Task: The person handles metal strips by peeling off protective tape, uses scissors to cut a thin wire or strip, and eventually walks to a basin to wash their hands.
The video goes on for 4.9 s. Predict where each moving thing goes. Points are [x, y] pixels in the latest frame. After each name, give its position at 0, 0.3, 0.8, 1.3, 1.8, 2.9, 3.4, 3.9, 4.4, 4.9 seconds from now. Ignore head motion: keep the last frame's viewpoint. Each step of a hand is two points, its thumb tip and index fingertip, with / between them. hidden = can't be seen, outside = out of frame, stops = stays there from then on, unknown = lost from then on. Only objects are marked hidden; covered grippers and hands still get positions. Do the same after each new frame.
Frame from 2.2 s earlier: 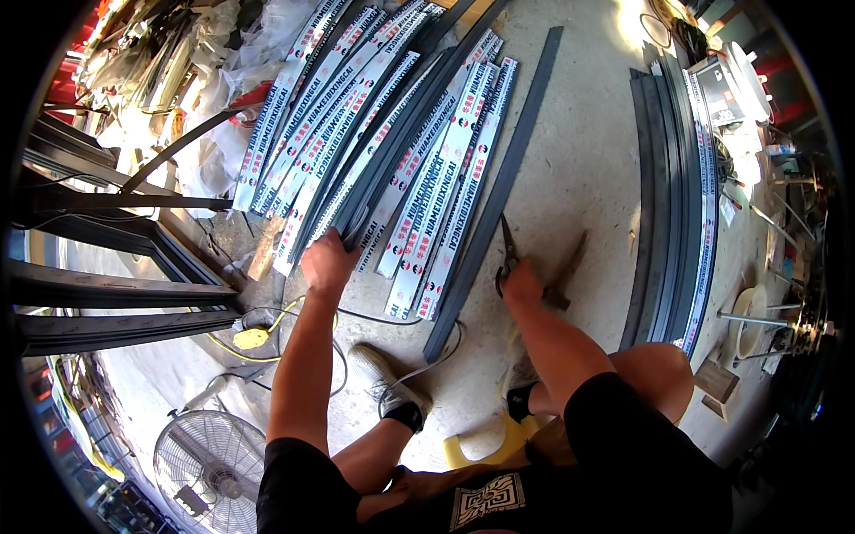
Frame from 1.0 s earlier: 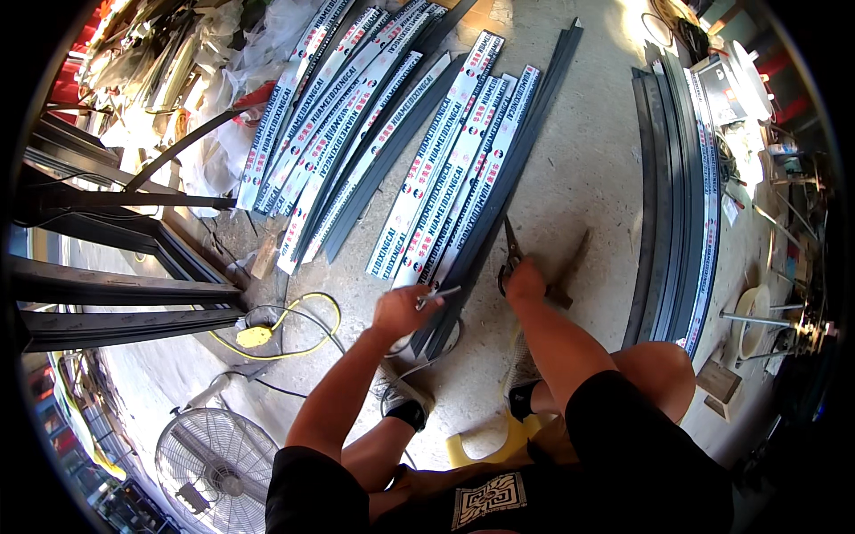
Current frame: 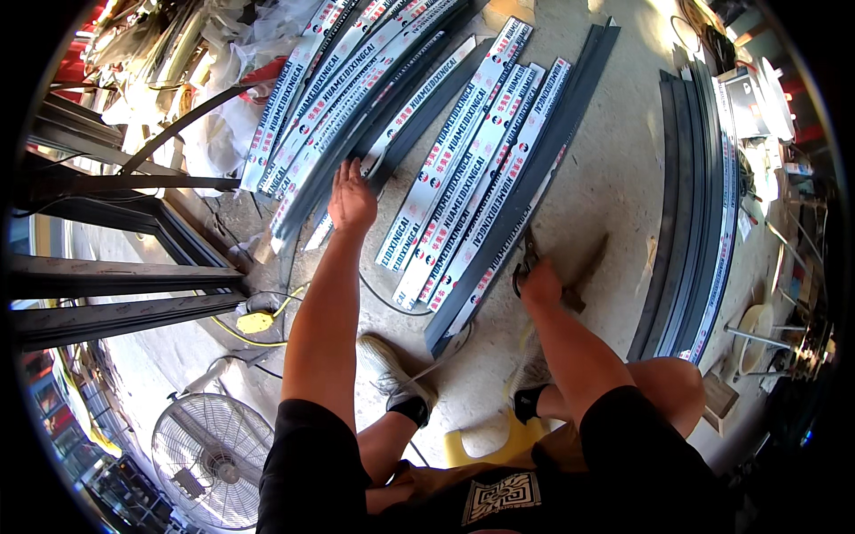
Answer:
long dark mitered metal profile: hidden hidden [383, 124] [411, 111] [423, 115] [444, 107] [434, 115] [420, 177] [334, 309] [338, 477]
gray flexible weatherstrip: [438, 364] [434, 365] [434, 357] [432, 361] [428, 366] [427, 358] [423, 357] [415, 339] [381, 399] [386, 470]
metal profile with white printed tape: [350, 140] [353, 119] [354, 127] [358, 142] stops
dark gray metal profile: [407, 140] [407, 140] [407, 140] [414, 162] [402, 186] stops
left hand: [362, 174]/[355, 155] [343, 167]/[344, 147] [345, 178]/[341, 165] [359, 201]/[357, 181] [375, 197]/[364, 191] [389, 220]/[378, 206] [388, 234]/[370, 218] [385, 259]/[382, 267] [337, 370]/[337, 372] [354, 497]/[362, 471]
right hand: [520, 274]/[540, 266] [518, 274]/[539, 263] [520, 275]/[540, 265] [519, 276]/[538, 268] [520, 275]/[538, 266] [517, 271]/[537, 263] [515, 271]/[537, 262] [520, 266]/[535, 259] [469, 320]/[480, 290] [410, 423]/[412, 418]

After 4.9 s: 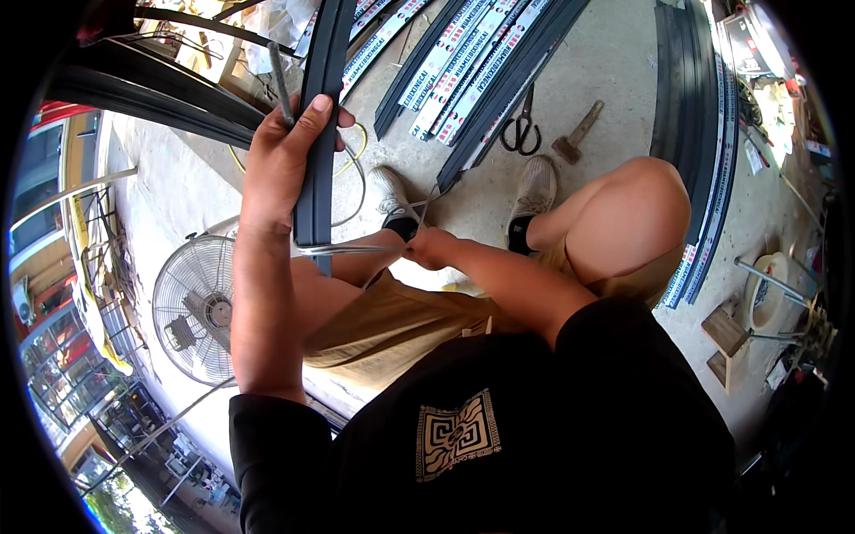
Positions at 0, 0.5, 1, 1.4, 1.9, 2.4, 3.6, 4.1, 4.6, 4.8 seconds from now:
long dark mitered metal profile: [325, 73] [314, 101] [349, 26] [384, 32] [394, 18] [393, 26] [438, 39] [420, 53] stops
gray flexible weatherstrip: [367, 248] [378, 264] [422, 212] [445, 200] [473, 188] [471, 163] [498, 171] [514, 229] [529, 219] [542, 177]
left hand: [328, 94]/[342, 102] [324, 101]/[340, 115] [375, 48]/[396, 65] [403, 49]/[418, 64] [423, 57]/[436, 78] [424, 44]/[439, 61] [469, 70]/[467, 69] [481, 120]/[476, 103] [481, 125]/[484, 87] [460, 100]/[480, 87]
right hand: [406, 254]/[410, 254] [433, 283]/[442, 280] [559, 193]/[532, 115] outside outside outside [318, 400]/[302, 374] [441, 111]/[467, 101] [465, 59]/[460, 79] [521, 40]/[497, 57]

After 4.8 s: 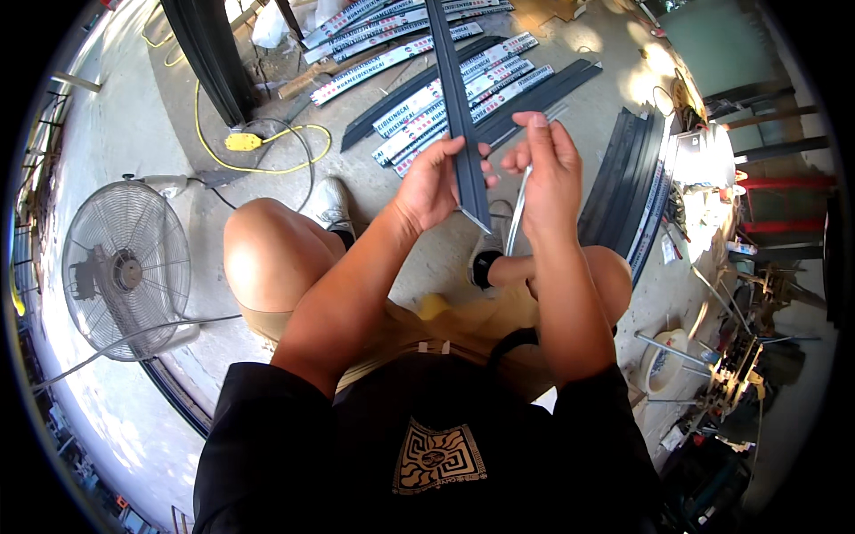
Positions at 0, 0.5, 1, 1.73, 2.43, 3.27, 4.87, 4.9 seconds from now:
long dark mitered metal profile: [452, 87] [449, 83] [455, 88] [457, 94] [457, 97] [463, 94] [439, 111] [439, 109]
gray flexible weatherstrip: [517, 214] [519, 201] [495, 219] [492, 220] [494, 234] [493, 258] [408, 320] [407, 319]
left hand: [463, 138]/[477, 135] [460, 114]/[456, 99] [487, 118]/[457, 109] [488, 122]/[457, 112] [485, 126]/[458, 117] [468, 128]/[482, 124] [415, 202]/[431, 185] [413, 202]/[429, 186]
right hand: [542, 112]/[515, 116] [524, 207]/[522, 196] [499, 224]/[505, 229] [496, 225]/[503, 230] [488, 222]/[493, 223] [508, 210]/[495, 207] [419, 221]/[410, 234] [417, 222]/[409, 234]

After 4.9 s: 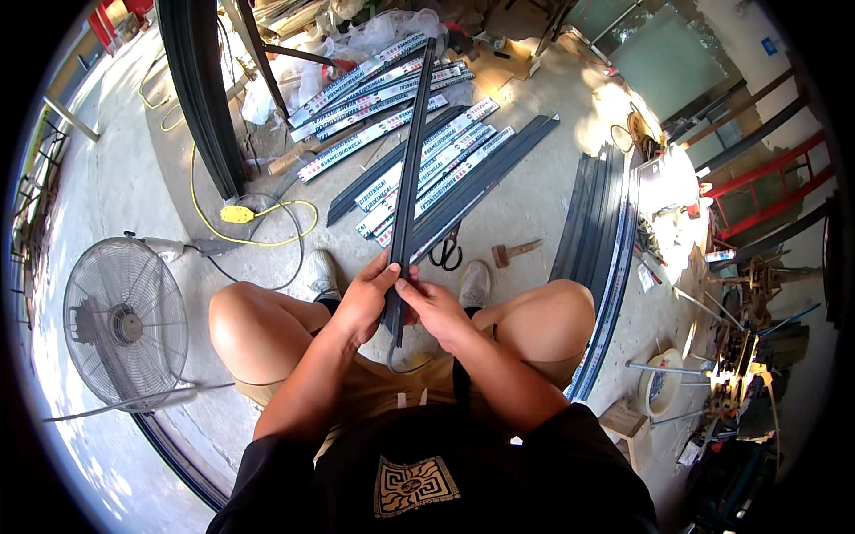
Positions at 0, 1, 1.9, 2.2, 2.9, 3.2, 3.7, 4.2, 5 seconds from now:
long dark mitered metal profile: [410, 180] [442, 178] [532, 193] [565, 169] [561, 156] [569, 160] [567, 157] [558, 152] [560, 158]
gray flexible weatherstrip: [398, 367] [383, 375] [383, 347] [146, 413] [199, 383] [184, 383] [214, 216] [205, 255] [264, 266]
left hand: [395, 263]/[407, 248] [405, 268]/[415, 247] [437, 275]/[454, 247] [431, 278]/[450, 251] [429, 280]/[449, 258] [425, 293]/[446, 267] [422, 283]/[438, 261] [420, 282]/[438, 266] [415, 284]/[428, 271]
right hand: [399, 280]/[393, 292] [433, 263]/[426, 262] [560, 168]/[547, 171] [501, 208]/[492, 200] [493, 205]/[483, 202] [602, 121]/[577, 138] [552, 158]/[537, 158] [573, 123]/[550, 137] [593, 132]/[551, 143]

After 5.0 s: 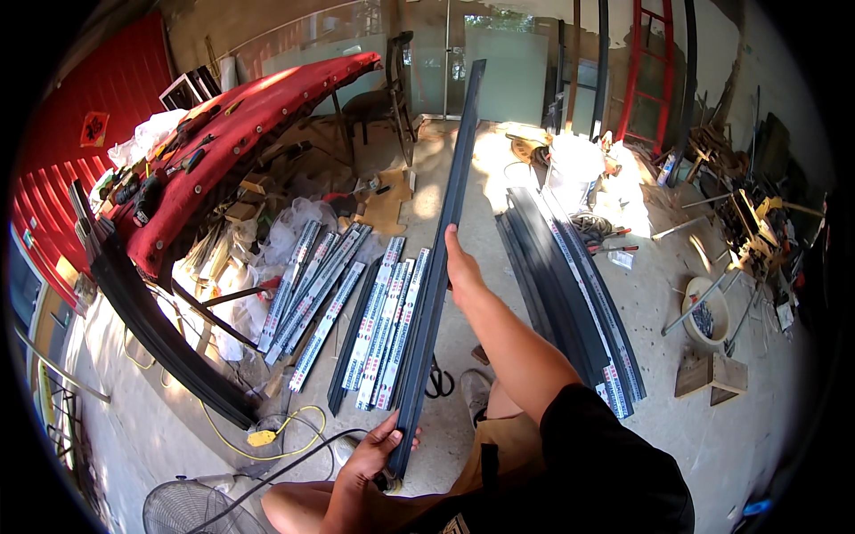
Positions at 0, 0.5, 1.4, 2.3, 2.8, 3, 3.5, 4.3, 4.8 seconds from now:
black-handled scissors: [438, 379] [438, 379] [438, 379] [445, 377] [447, 399] [436, 388] [380, 416] [373, 448] [361, 444]
long dark mitered metal profile: [442, 264] [446, 274] [344, 364] [333, 349] [323, 346] [316, 339] [297, 355] [304, 359] [306, 359]
gray flexible weatherstrip: [287, 467] [255, 458] [246, 449] [273, 510] outside [328, 523] [303, 502] [279, 503] [249, 491]
left hand: [402, 429]/[410, 413] [405, 432]/[413, 416] [362, 402]/[361, 384] [374, 408]/[364, 393] [364, 403]/[360, 391] [343, 377]/[344, 369] [315, 375]/[319, 368] [326, 383]/[328, 377] [329, 383]/[326, 377]
right hand: [451, 223]/[437, 253] [453, 228]/[437, 256] [431, 349]/[448, 342] [439, 387]/[447, 387] [438, 401]/[445, 403] [435, 398]/[440, 403] [408, 406]/[412, 430] [402, 439]/[412, 469] [396, 424]/[402, 471]

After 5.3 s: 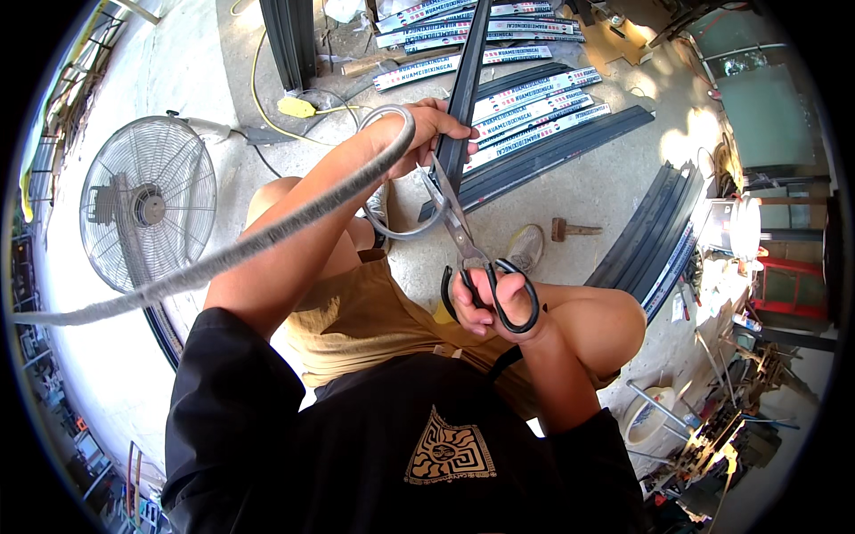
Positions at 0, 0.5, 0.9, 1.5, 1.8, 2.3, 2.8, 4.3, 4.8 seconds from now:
black-handled scissors: [470, 254] [469, 276] [480, 282] [464, 305] [428, 304] [435, 298] [473, 273] [459, 273] [466, 283]
long dark mitered metal profile: [466, 80] [466, 79] [468, 71] [489, 104] [528, 118] [567, 187] [553, 192] [556, 182] [556, 182]
gray flexible weatherstrip: [287, 227] [317, 261] [288, 280] [303, 198] stops
left hand: [466, 131]/[461, 118] [464, 119]/[465, 118] [447, 141]/[445, 136] [450, 199]/[448, 189] [454, 225]/[455, 211] [457, 240]/[463, 225] [466, 239]/[472, 231] [446, 220]/[441, 203] [478, 236]/[476, 230]
right hand: [532, 276]/[467, 302] [521, 314]/[473, 322] [526, 324]/[475, 324] [465, 340]/[462, 333] [442, 364]/[451, 333] [449, 348]/[460, 328] [465, 292]/[479, 301] [453, 291]/[454, 292] [421, 193]/[420, 185]

